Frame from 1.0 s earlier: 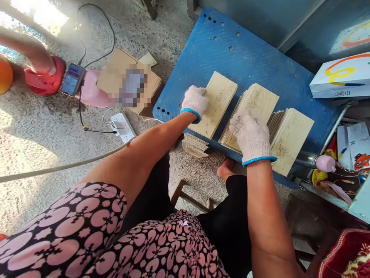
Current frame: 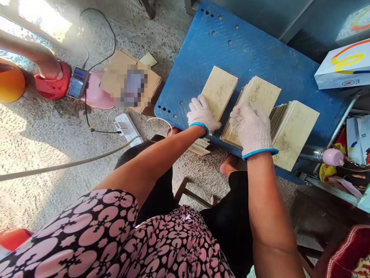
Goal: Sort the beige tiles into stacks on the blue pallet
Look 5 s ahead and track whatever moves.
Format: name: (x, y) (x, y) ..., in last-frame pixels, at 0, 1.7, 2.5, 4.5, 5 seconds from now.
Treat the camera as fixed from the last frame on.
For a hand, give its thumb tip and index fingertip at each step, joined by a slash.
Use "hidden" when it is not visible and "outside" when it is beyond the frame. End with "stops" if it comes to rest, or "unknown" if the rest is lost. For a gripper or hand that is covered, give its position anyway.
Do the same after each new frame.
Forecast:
beige tile: (199, 151) hidden (180, 153) hidden hidden
left hand: (218, 126)/(203, 96) (186, 99)/(193, 85) (212, 120)/(215, 127) (160, 74)/(170, 66) (162, 74)/(169, 77)

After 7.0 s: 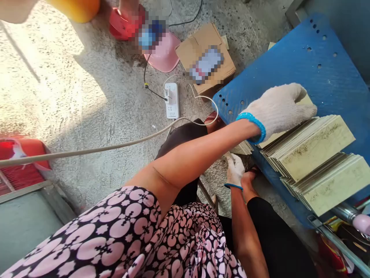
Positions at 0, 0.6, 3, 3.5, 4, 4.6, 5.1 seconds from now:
beige tile: (228, 157) hidden hidden hidden (275, 101) (266, 110) (272, 105)
left hand: (313, 111)/(313, 106) (311, 127)/(291, 133) (300, 91)/(287, 88) (299, 92)/(287, 91) (289, 124)/(283, 121) (289, 135)/(286, 132) (286, 125)/(281, 125)

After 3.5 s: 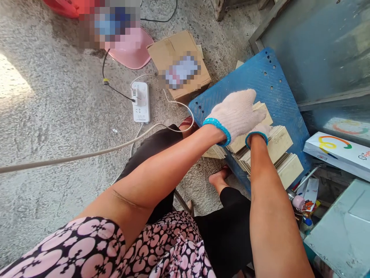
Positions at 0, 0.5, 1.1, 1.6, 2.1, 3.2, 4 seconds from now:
beige tile: hidden (244, 115) (237, 122) (242, 117) (262, 116) stops
beige tile: (212, 153) (212, 153) (212, 153) (212, 153) hidden (212, 161) (244, 169)
left hand: (262, 113)/(253, 110) (255, 136)/(251, 133) (256, 145)/(253, 142) (254, 137)/(250, 136) (257, 125)/(253, 120) (259, 130)/(257, 124) (257, 136)/(252, 129)

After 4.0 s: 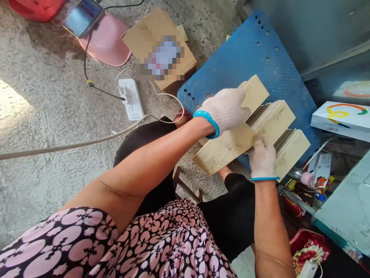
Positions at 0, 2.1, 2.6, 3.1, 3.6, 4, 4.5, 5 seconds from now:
beige tile: (225, 148) (244, 105) (245, 107) (250, 104) stops
left hand: (246, 113)/(242, 107) (237, 95)/(233, 97) (239, 99)/(231, 98) (246, 105)/(240, 80) (250, 112)/(245, 85) (250, 111)/(247, 84) (244, 109)/(230, 92) (244, 108)/(230, 97)
right hand: (254, 137)/(250, 140) (320, 130)/(301, 139) (320, 130)/(301, 139) (319, 131)/(301, 139) (315, 130)/(299, 137) (315, 130)/(300, 136) (314, 129)/(299, 138) (306, 128)/(294, 136)

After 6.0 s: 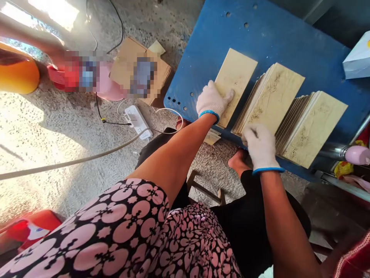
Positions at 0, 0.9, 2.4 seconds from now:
beige tile: (211, 139) (211, 139) (209, 152)
right hand: (244, 128)/(242, 131) (215, 145)/(216, 140) (222, 147)/(221, 149)

